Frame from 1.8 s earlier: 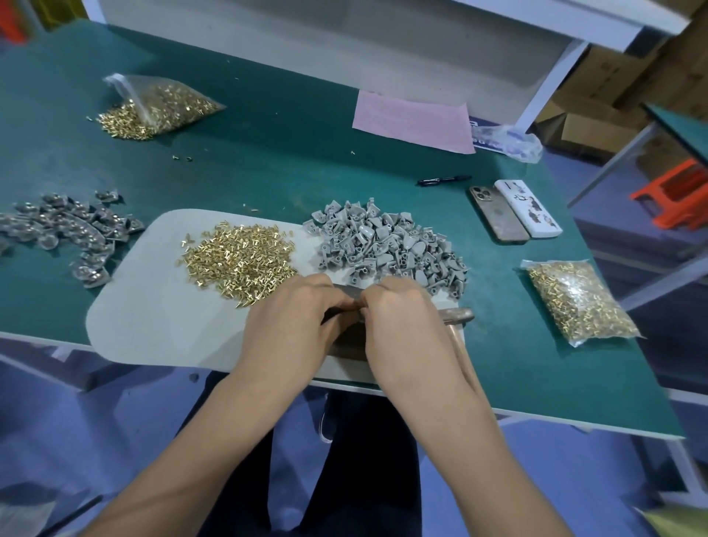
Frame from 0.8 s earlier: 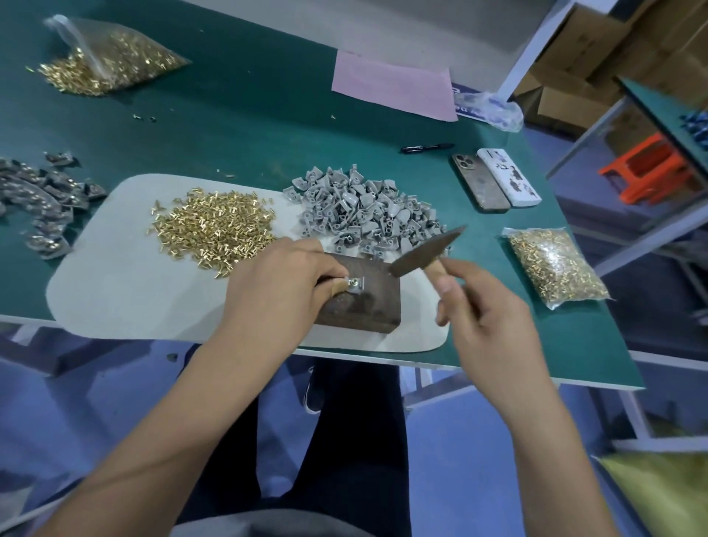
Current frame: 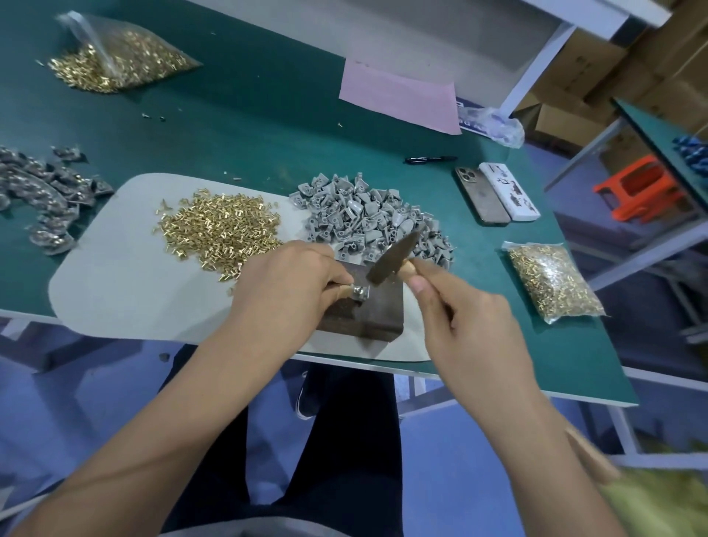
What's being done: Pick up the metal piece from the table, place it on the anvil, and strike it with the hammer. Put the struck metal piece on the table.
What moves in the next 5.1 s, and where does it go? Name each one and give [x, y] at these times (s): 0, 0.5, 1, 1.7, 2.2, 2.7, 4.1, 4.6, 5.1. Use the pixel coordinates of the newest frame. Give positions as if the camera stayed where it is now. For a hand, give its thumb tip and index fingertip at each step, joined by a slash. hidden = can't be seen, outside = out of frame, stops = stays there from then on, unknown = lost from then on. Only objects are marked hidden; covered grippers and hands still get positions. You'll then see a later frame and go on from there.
wooden-handled hammer: [403, 265] [410, 268] [409, 279] [486, 376] stops
small gray metal piece: [361, 292] [359, 293] [359, 293] [351, 283] [122, 272] [57, 248] [58, 239] stops
left hand: [357, 280]/[354, 273] [359, 279]/[357, 268] [358, 280]/[357, 271] [337, 287]/[337, 282] [109, 279]/[109, 273] [40, 256]/[30, 259] [231, 287]/[228, 292] [318, 276]/[322, 282] [369, 268]/[371, 258]
right hand: [419, 278]/[408, 261] [430, 285]/[418, 261] [416, 294]/[411, 265] [378, 287]/[376, 272] [130, 269]/[121, 271] [72, 250]/[71, 249] [352, 266]/[352, 258] [359, 283]/[349, 270] [398, 286]/[401, 284]

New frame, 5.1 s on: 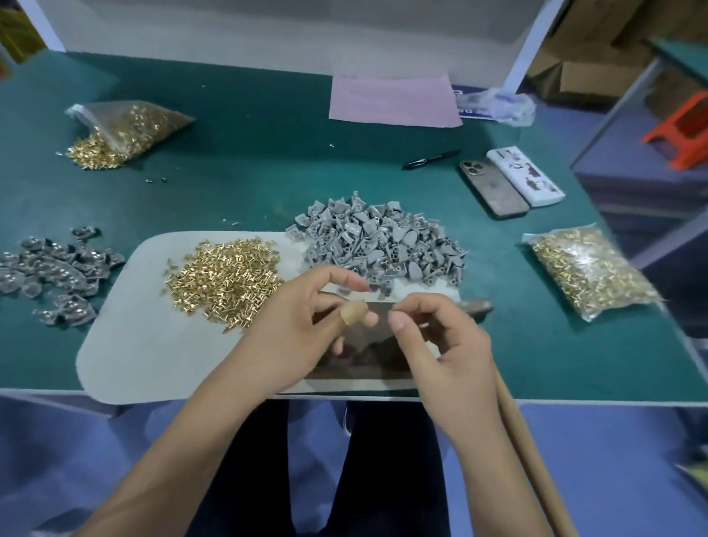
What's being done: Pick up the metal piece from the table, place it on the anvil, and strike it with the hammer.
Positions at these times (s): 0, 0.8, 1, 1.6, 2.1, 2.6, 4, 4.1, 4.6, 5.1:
wooden-handled hammer: [507, 404] [507, 404] [507, 404] [507, 404] [507, 404] [507, 404] [507, 404] [507, 404] [470, 331] [428, 320]
small gray metal piece: hidden hidden [352, 272] [373, 273] [362, 338] [367, 339] [363, 337] [362, 337] [371, 338] [374, 338]
left hand: [362, 301]/[362, 290] [350, 277]/[341, 277] [355, 277]/[348, 274] [372, 280]/[376, 269] [358, 338]/[358, 333] [358, 338]/[359, 329] [357, 337]/[359, 328] [357, 338]/[359, 329] [363, 339]/[363, 333] [368, 338]/[367, 332]
right hand: [396, 314]/[397, 314] [427, 318]/[425, 329] [427, 318]/[425, 327] [429, 318]/[429, 324] [420, 314]/[415, 305] [378, 330]/[370, 324] [377, 336]/[366, 341] [374, 335]/[365, 341] [471, 345]/[490, 334] [452, 326]/[432, 310]

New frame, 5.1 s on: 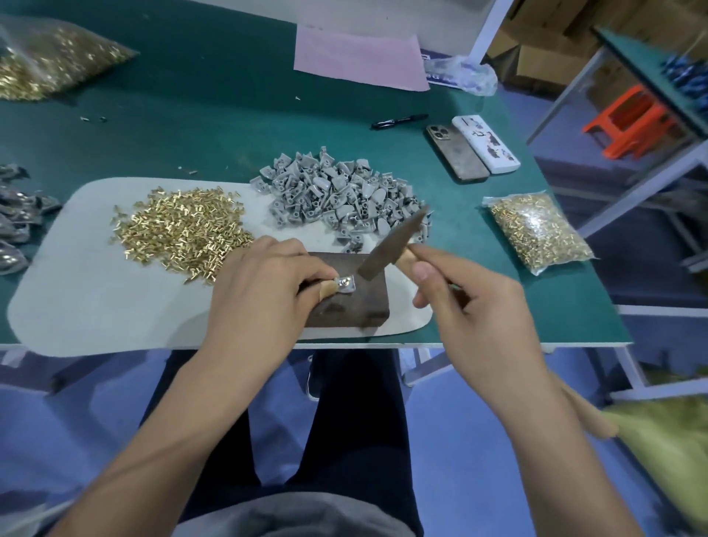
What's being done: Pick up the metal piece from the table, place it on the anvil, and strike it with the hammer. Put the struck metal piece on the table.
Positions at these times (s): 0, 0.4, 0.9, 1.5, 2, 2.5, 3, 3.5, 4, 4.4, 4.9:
wooden-handled hammer: [403, 255] [371, 265] [397, 243] [373, 267] [447, 255] [411, 293] stops
small gray metal piece: [345, 285] [344, 287] [346, 284] [341, 287] [343, 284] [320, 266] [121, 270] [23, 269] [16, 265] [11, 262] [11, 262]
left hand: [340, 284]/[338, 279] [337, 284]/[337, 274] [337, 285]/[336, 276] [337, 284]/[336, 276] [336, 285]/[335, 276] [303, 276]/[307, 271] [112, 284]/[110, 269] [8, 279]/[1, 277] [16, 273]/[9, 276] [181, 293]/[173, 276] [175, 270]/[176, 271]
right hand: [424, 265]/[404, 250] [393, 279]/[381, 257] [413, 264]/[410, 233] [395, 277]/[385, 255] [457, 281]/[452, 247] [374, 264]/[367, 245] [132, 269]/[121, 267] [29, 264]/[29, 263] [21, 235]/[19, 239] [233, 229]/[232, 235] [271, 239]/[264, 240]

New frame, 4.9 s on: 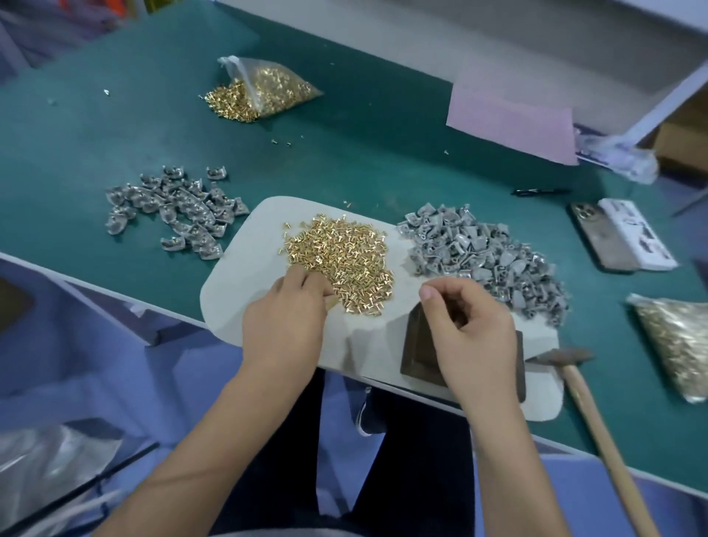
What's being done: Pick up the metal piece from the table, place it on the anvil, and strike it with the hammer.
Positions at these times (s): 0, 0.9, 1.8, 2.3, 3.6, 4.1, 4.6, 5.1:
small gray metal piece: hidden hidden [507, 291] [484, 338] [458, 335] stops
left hand: [328, 292]/[325, 292] [494, 301]/[483, 300] [513, 297]/[503, 284] [478, 331]/[485, 328] [458, 334]/[459, 327] [461, 335]/[459, 329] [449, 335]/[449, 330] [454, 333]/[451, 330]
right hand: [427, 292]/[422, 292] [578, 347]/[569, 352] [555, 351]/[558, 349] [540, 342]/[543, 334] [464, 333]/[458, 333] [463, 331]/[453, 331] [465, 330]/[461, 331] [467, 335]/[462, 335]

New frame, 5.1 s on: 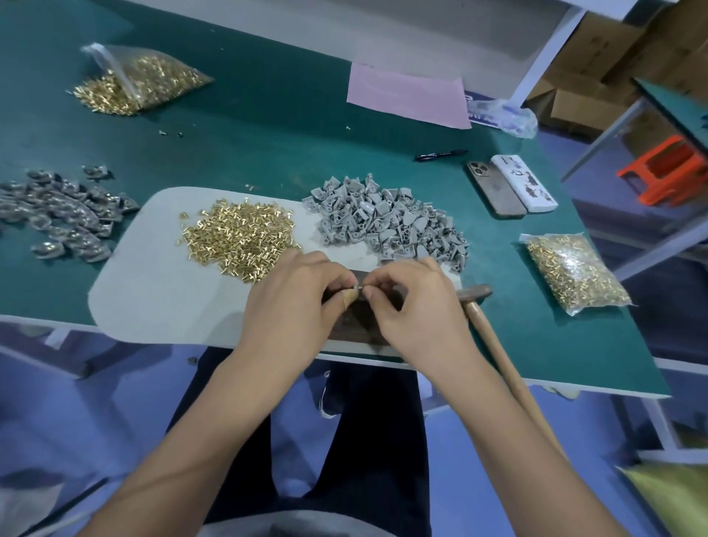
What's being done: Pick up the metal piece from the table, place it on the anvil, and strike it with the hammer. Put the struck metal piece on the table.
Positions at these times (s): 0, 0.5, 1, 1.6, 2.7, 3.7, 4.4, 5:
wooden-handled hammer: [500, 357] [500, 357] [500, 357] [473, 311] [440, 290] [472, 278] [467, 310] [463, 332]
small gray metal piece: [360, 289] [358, 291] [359, 292] [374, 297] [395, 306] [398, 306] [380, 289] [160, 286]
left hand: [355, 290]/[352, 288] [356, 291]/[352, 287] [358, 289]/[355, 284] [365, 293]/[363, 291] [395, 301]/[392, 295] [394, 296]/[389, 292] [374, 298]/[375, 292] [151, 292]/[148, 287]
right hand: [369, 291]/[363, 291] [367, 292]/[363, 292] [366, 290]/[361, 291] [473, 316]/[494, 315] [450, 298]/[442, 281] [477, 295]/[470, 269] [391, 292]/[389, 283] [166, 279]/[161, 281]

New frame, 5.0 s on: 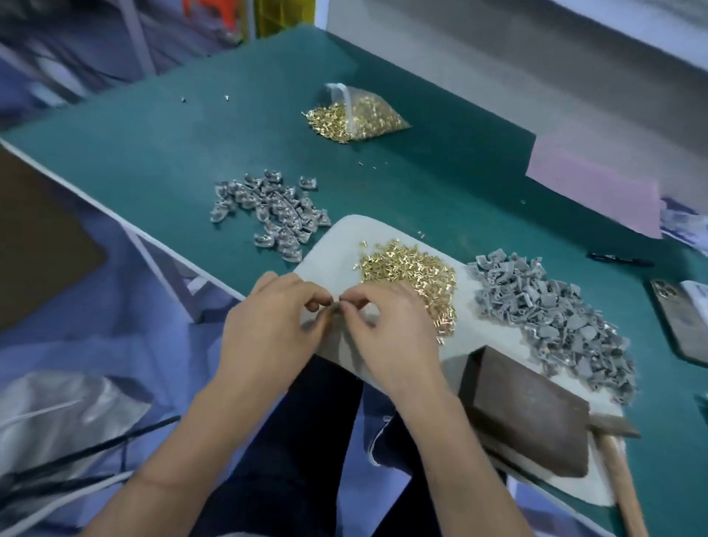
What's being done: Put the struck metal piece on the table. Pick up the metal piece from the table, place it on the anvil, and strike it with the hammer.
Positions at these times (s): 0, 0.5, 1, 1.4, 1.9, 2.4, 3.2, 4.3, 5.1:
small gray metal piece: [336, 303] [293, 259] stops
small gray metal piece: hidden hidden hidden hidden hidden hidden hidden [491, 315] [549, 408]
left hand: [332, 308]/[330, 303] [291, 258]/[283, 261] [340, 302]/[341, 297] [412, 350]/[415, 338] [449, 345]/[456, 336] [451, 333]/[441, 327] [532, 344]/[510, 332] [497, 322]/[497, 313] [536, 393]/[555, 378]
right hand: [346, 302]/[341, 301] [301, 258]/[296, 257] [358, 253]/[351, 254] [480, 322]/[471, 322] [518, 342]/[508, 338] [514, 345]/[506, 332] [525, 352]/[523, 348] [566, 358]/[562, 367] [602, 415]/[607, 430]

